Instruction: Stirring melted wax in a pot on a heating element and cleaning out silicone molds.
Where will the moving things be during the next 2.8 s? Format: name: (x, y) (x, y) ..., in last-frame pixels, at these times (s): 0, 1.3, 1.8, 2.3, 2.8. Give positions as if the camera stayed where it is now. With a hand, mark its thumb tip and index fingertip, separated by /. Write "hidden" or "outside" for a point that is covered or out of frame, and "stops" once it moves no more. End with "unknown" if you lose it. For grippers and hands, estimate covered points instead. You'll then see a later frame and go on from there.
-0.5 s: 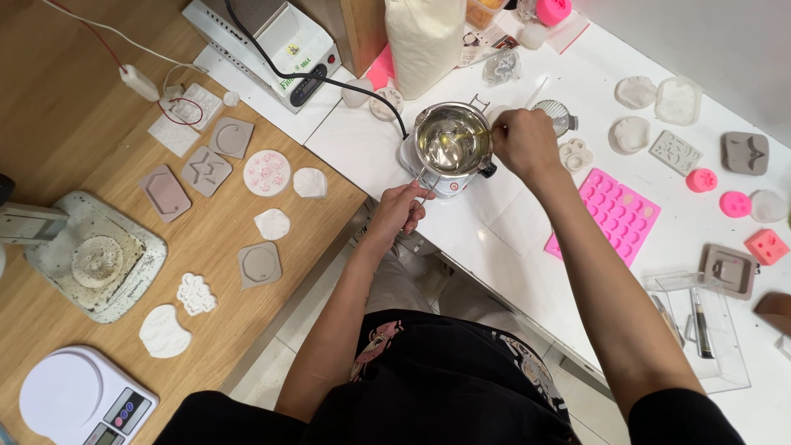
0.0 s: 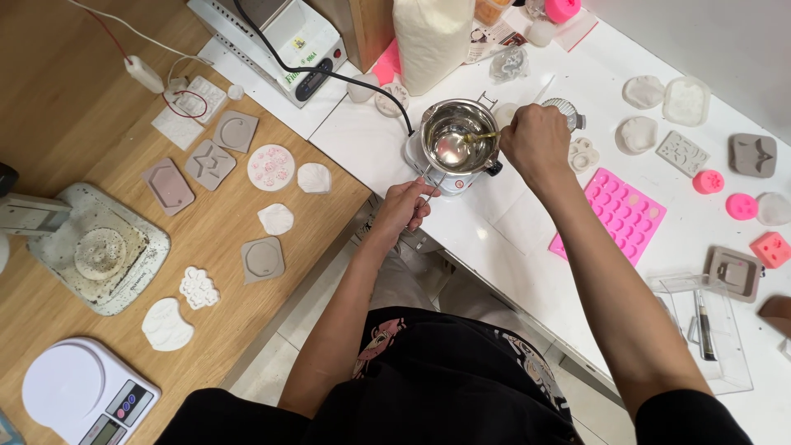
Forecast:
thin metal stirring spoon: (481, 136) (482, 154) (483, 137) (477, 143) (479, 144)
right hand: (518, 133)/(516, 132) (513, 139)/(515, 140) (515, 136)/(512, 136) (498, 145)/(496, 147) (511, 135)/(510, 138)

